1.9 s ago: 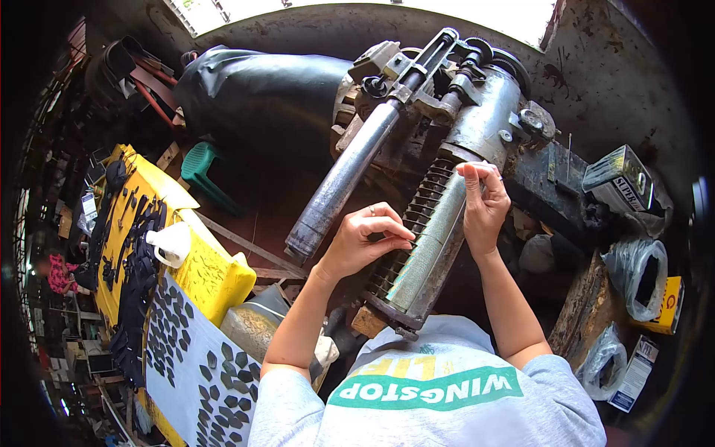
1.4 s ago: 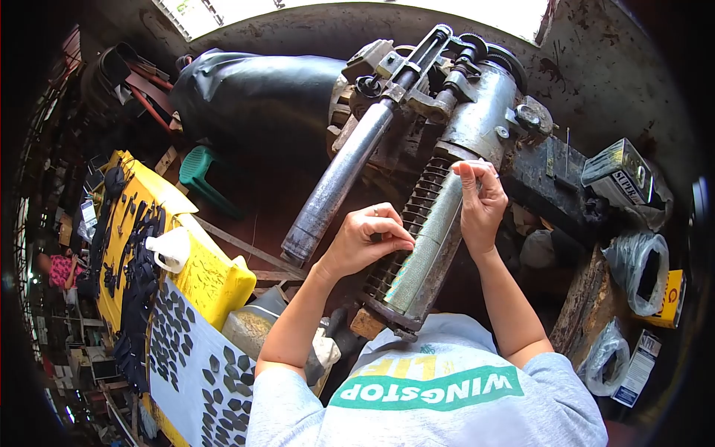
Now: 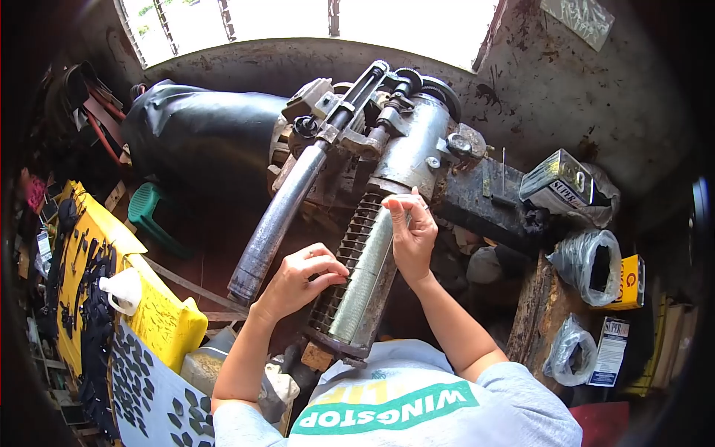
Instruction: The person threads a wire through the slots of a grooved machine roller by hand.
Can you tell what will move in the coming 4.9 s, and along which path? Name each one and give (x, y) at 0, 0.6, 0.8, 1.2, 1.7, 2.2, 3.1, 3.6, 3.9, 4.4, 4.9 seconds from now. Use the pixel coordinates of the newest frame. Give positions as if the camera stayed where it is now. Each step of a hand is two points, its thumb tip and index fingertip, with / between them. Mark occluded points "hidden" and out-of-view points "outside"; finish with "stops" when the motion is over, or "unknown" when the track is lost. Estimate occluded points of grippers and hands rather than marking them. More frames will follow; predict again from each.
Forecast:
thin wire: (372, 272) (371, 272) (370, 270) hidden hidden hidden hidden hidden hidden (377, 260) (372, 255)

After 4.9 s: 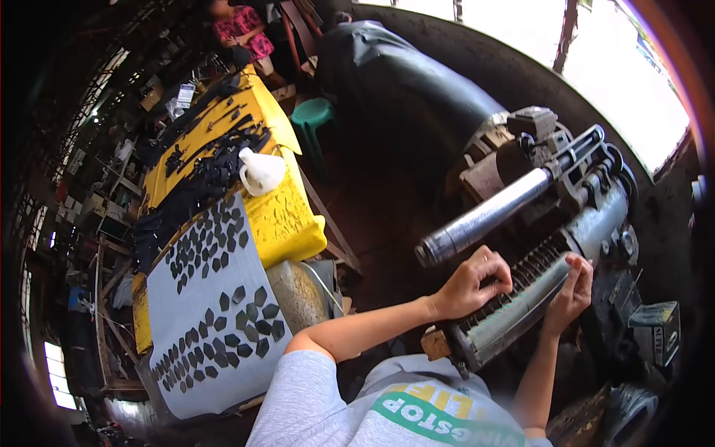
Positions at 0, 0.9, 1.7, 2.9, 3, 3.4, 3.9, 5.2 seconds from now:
thin wire: (538, 293) (541, 282) hidden (554, 275) (554, 275) (555, 274) (555, 273) (525, 299)
left hand: (507, 289)/(504, 284) (508, 277)/(502, 277) (453, 265)/(444, 248) (434, 254)/(434, 246) (434, 255)/(434, 245) (431, 252)/(434, 250) (442, 254)/(442, 241) (498, 292)/(506, 282)
right hand: (578, 261)/(568, 262) (577, 262)/(567, 259) (574, 263)/(565, 259) (573, 259)/(564, 259) (572, 259)/(564, 260) (572, 259)/(565, 261) (569, 259)/(565, 260) (562, 259)/(565, 259)

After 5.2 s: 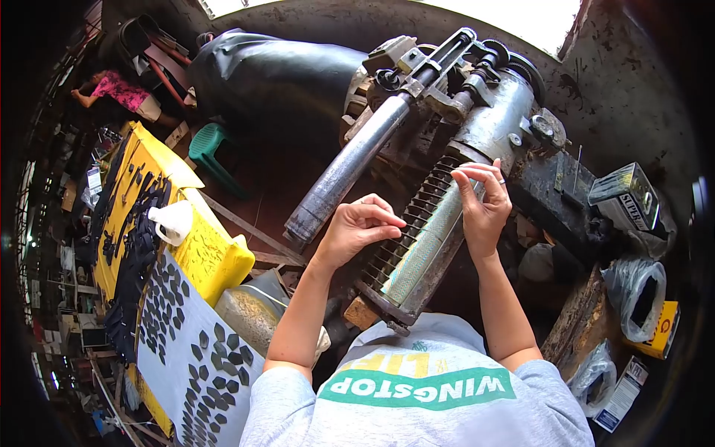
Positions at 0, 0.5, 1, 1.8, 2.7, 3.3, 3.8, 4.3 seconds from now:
left hand: (397, 236)/(401, 224) (400, 238)/(404, 230) (396, 238)/(401, 226) (405, 241)/(408, 231) (396, 236)/(402, 229) (394, 234)/(393, 231) (389, 236)/(386, 237) (363, 214)/(366, 225)

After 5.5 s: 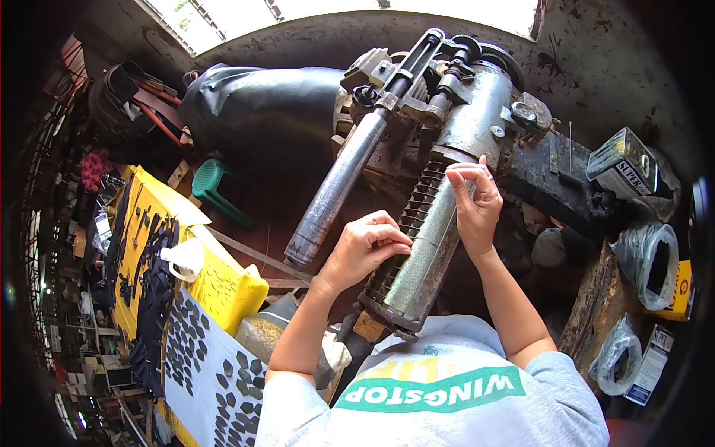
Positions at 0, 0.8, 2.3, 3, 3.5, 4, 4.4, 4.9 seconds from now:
left hand: (408, 252)/(410, 242) (405, 251)/(409, 246) (377, 263)/(380, 275) (391, 252)/(401, 241) (400, 257)/(405, 247) (401, 249)/(399, 246) (404, 253)/(402, 255) (402, 253)/(396, 253)

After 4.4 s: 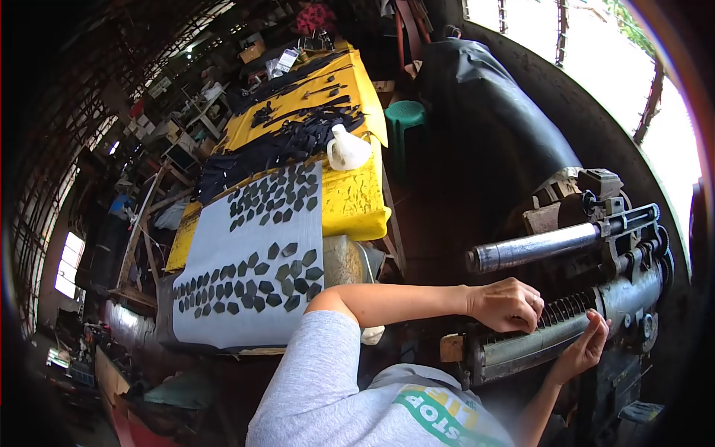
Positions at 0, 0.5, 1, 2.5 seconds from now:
left hand: (527, 332)/(526, 331) (525, 330)/(524, 327) (503, 352)/(501, 342) (484, 281)/(480, 275)

